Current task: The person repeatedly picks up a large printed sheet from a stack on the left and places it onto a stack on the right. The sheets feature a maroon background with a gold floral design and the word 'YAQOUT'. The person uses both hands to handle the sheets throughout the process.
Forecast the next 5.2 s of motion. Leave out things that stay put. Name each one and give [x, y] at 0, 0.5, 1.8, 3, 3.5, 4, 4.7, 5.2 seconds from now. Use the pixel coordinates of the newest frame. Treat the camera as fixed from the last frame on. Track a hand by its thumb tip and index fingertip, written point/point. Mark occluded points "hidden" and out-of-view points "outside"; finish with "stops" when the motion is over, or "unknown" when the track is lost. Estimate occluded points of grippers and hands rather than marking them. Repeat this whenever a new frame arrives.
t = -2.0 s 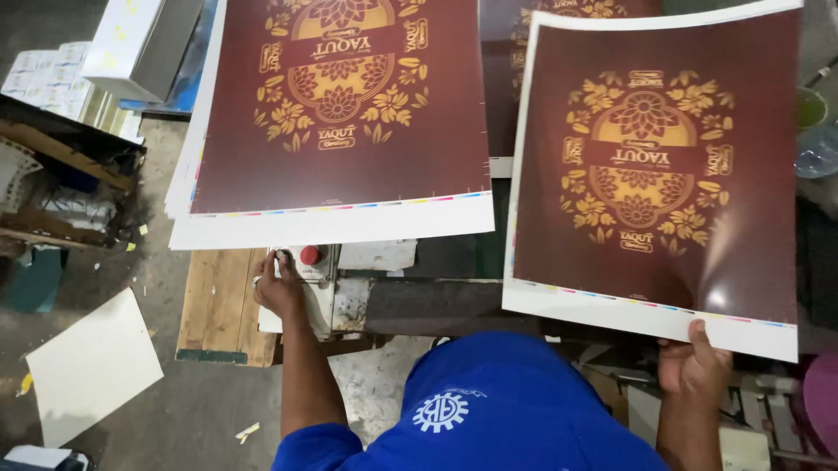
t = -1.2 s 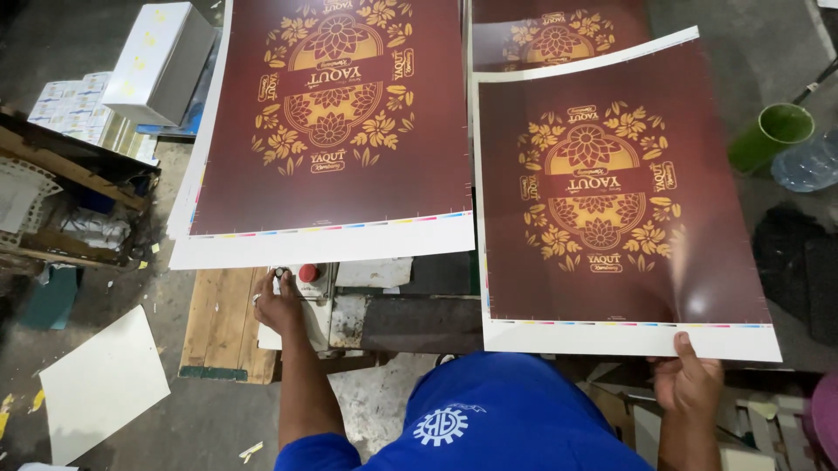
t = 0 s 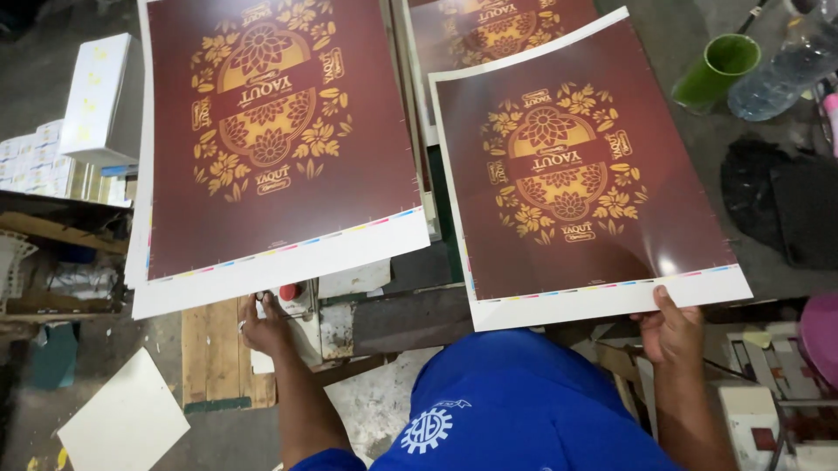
maroon printed sheet with gold floral design: [560, 167] [541, 178] [520, 193] [505, 199] [506, 170] [506, 138] [494, 107] [494, 107]
right hand: [658, 288]/[662, 281] [657, 286]/[660, 280] [651, 289]/[655, 282] [642, 290]/[639, 280] [620, 252]/[616, 248] [609, 217]/[604, 223] [607, 254]/[612, 242] [602, 254]/[609, 239]

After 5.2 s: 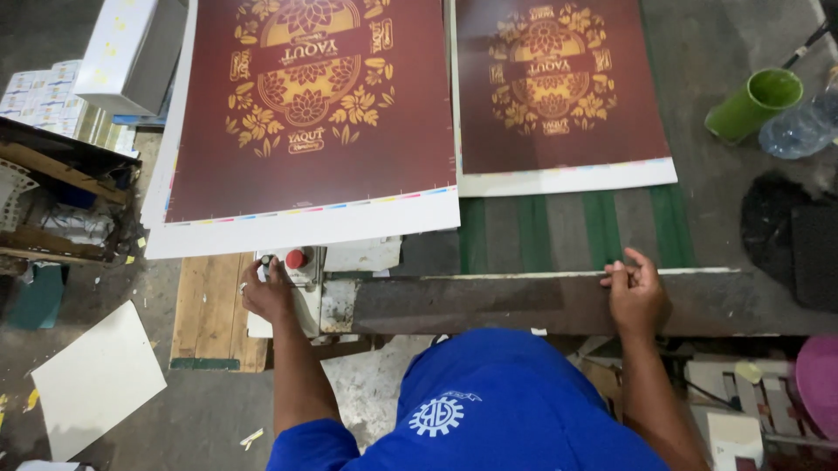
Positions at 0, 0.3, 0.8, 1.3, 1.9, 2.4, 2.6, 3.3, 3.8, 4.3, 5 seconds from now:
maroon printed sheet with gold floral design: [312, 72] [312, 72] [312, 72] [312, 72] [348, 99] [499, 75] [577, 85] [582, 161] [560, 110] [562, 83] [562, 83]
maroon printed sheet with gold floral design: hidden hidden hidden hidden [321, 80] [321, 80] [321, 80] [321, 80] [321, 80] [319, 86] [440, 86]
left hand: [274, 260]/[261, 264] [270, 257]/[259, 256] [274, 255]/[260, 255] [343, 241]/[271, 213] [354, 241]/[362, 221] [514, 313]/[502, 261] [427, 250]/[410, 218] [367, 247]/[362, 206] [379, 267]/[358, 222] [336, 237]/[342, 216] [403, 310]/[368, 274]
right hand: [617, 265]/[626, 251] [615, 259]/[622, 246] [614, 260]/[620, 248] [619, 259]/[620, 247] [542, 270]/[535, 248] [601, 236]/[598, 220] [647, 260]/[652, 251] [639, 290]/[643, 282] [614, 218]/[612, 212] [597, 235]/[590, 232] [596, 236]/[584, 223]

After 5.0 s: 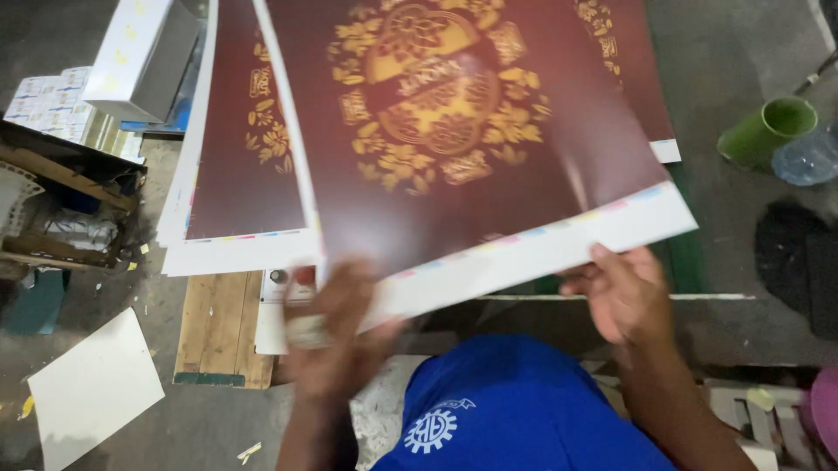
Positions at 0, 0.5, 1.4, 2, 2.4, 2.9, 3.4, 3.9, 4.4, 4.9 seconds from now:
maroon printed sheet with gold floral design: [439, 98] [611, 156] [566, 184] [553, 173] [539, 144] [547, 101] [547, 101] [547, 101] hidden hidden
maroon printed sheet with gold floral design: [249, 111] [249, 111] [249, 111] [249, 111] [249, 111] [300, 112] [358, 122] [457, 101] [586, 146] [576, 178]
left hand: [400, 316]/[367, 280] [199, 284]/[181, 280] [271, 277]/[261, 271] [259, 279]/[236, 281] [273, 260]/[251, 237] [320, 272]/[329, 238] [448, 262]/[456, 222] [433, 285]/[422, 239] [340, 255]/[343, 210] [328, 243]/[344, 213]
right hand: [595, 247]/[584, 233] [710, 303]/[718, 282] [673, 336]/[675, 329] [669, 328]/[667, 324] [651, 274]/[650, 266] [639, 243]/[637, 237] [539, 265]/[530, 244] [617, 251]/[615, 236] [689, 313]/[688, 308] [680, 330]/[687, 323]

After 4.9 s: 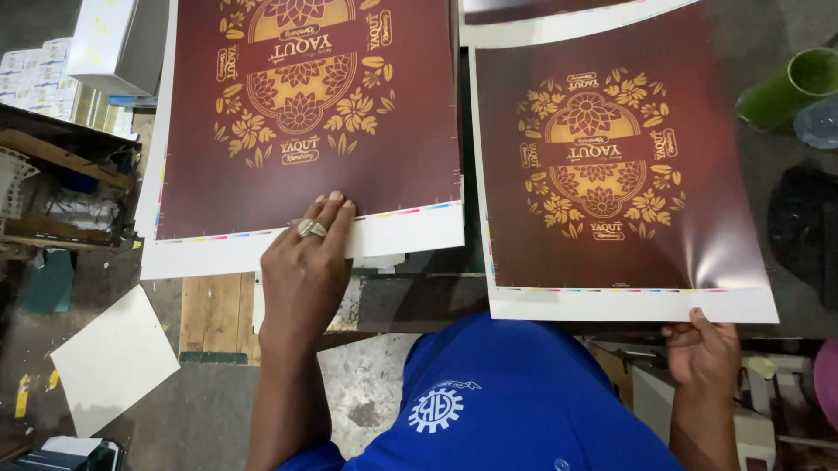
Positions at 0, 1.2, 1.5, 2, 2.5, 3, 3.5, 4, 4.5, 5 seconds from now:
maroon printed sheet with gold floral design: [597, 160] [563, 97] [563, 97] hidden hidden hidden hidden hidden hidden hidden
maroon printed sheet with gold floral design: [304, 68] [291, 85] [346, 95] [423, 77] [655, 78] [621, 140] [581, 157] [567, 119] [558, 80] [549, 45]
maroon printed sheet with gold floral design: hidden [446, 201] [446, 201] [446, 201] [323, 81] [293, 68] [294, 60] [286, 66] [278, 67] [297, 74]
left hand: [329, 233]/[344, 201] [327, 234]/[331, 212] [447, 241]/[445, 208] [471, 283]/[460, 246] [380, 241]/[374, 208] [328, 226]/[329, 199] [326, 223]/[330, 194] [325, 229]/[325, 199] [322, 235]/[320, 207] [338, 230]/[341, 213]
right hand: [695, 310]/[703, 302] [627, 244]/[631, 227] [553, 241]/[540, 213] [608, 215]/[598, 201] [755, 281]/[759, 268] [701, 305]/[704, 301] [674, 303]/[675, 304] [657, 239]/[657, 230] [646, 184]/[643, 177] [588, 210]/[588, 190]

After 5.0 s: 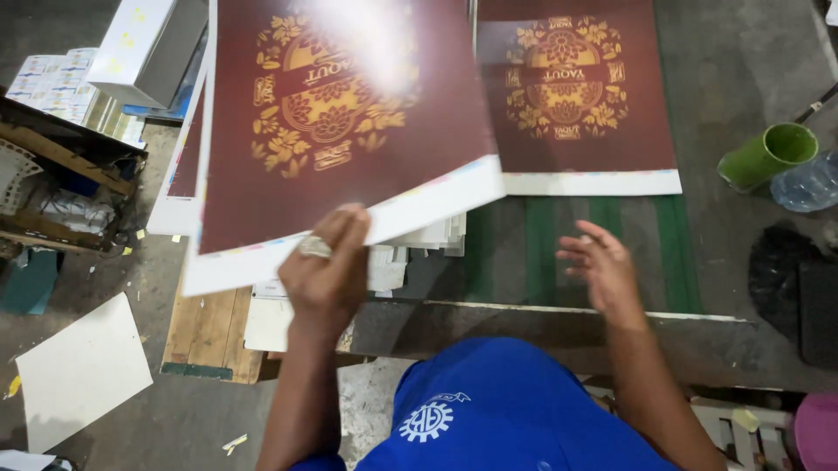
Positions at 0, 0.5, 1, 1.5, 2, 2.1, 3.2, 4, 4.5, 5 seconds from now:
maroon printed sheet with gold floral design: [338, 85] [474, 96] [617, 164] [622, 176] [588, 168] [581, 163] [568, 70] hidden hidden hidden
maroon printed sheet with gold floral design: [183, 164] [183, 164] [183, 164] [183, 164] [183, 164] [183, 164] [328, 72] [581, 98] [597, 170] [570, 148]
maroon printed sheet with gold floral design: hidden hidden hidden hidden hidden hidden [424, 141] [345, 72] [302, 76] [297, 81]
left hand: [357, 231]/[363, 214] [506, 290]/[496, 256] [255, 240]/[245, 241] [282, 255]/[270, 258] [245, 263]/[210, 273] [227, 260]/[183, 269] [343, 189]/[345, 181] [447, 257]/[405, 191] [335, 214]/[330, 200] [334, 220]/[331, 203]
right hand: [586, 242]/[586, 224] [586, 245]/[582, 224] [735, 309]/[725, 299] [685, 332]/[692, 327] [658, 305]/[663, 292] [646, 291]/[657, 278] [569, 237]/[560, 214] [703, 277]/[712, 259] [679, 323]/[687, 319] [639, 273]/[649, 263]

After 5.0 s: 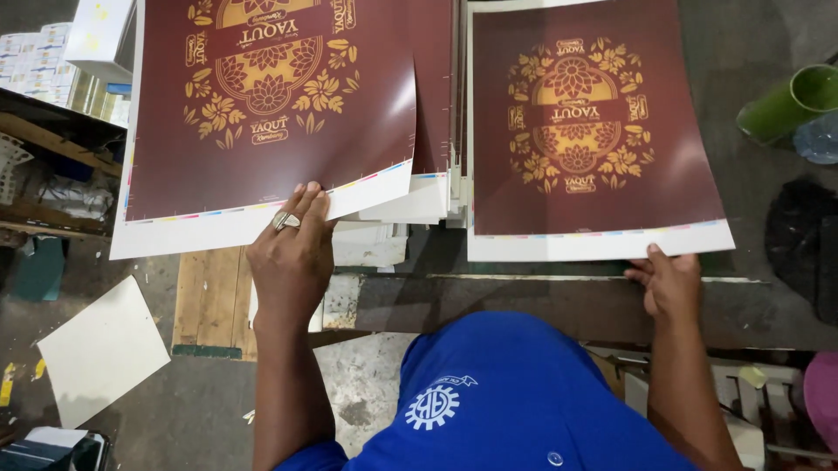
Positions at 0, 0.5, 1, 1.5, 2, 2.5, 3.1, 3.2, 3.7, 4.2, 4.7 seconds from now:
maroon printed sheet with gold floral design: [577, 120] [571, 79] [571, 79] hidden hidden hidden hidden hidden hidden hidden hidden
maroon printed sheet with gold floral design: [271, 63] [277, 64] [402, 76] [566, 80] [611, 146] [593, 157] [578, 97] [574, 89] [574, 89] hidden hidden
maroon printed sheet with gold floral design: [429, 131] [429, 131] [429, 131] [429, 131] [305, 66] [313, 60] [298, 63] [293, 65] [392, 65] [522, 72] [640, 130]
maroon printed sheet with gold floral design: hidden hidden hidden hidden hidden hidden [409, 151] [409, 151] [409, 151] [409, 151] [293, 62]
left hand: [327, 212]/[322, 194] [321, 209]/[320, 191] [525, 258]/[516, 221] [378, 211]/[350, 169] [333, 211]/[341, 185] [366, 235]/[355, 190] [314, 209]/[319, 185] [300, 207]/[306, 183] [496, 247]/[501, 203] [406, 236]/[398, 204] [345, 222]/[342, 187]
right hand: [651, 244]/[661, 233] [637, 236]/[646, 224] [554, 224]/[549, 193] [702, 257]/[711, 244] [702, 307]/[710, 301] [679, 301]/[685, 291] [653, 224]/[656, 217] [650, 235]/[658, 227] [543, 252]/[532, 225] [678, 244]/[684, 232] [721, 305]/[730, 292]

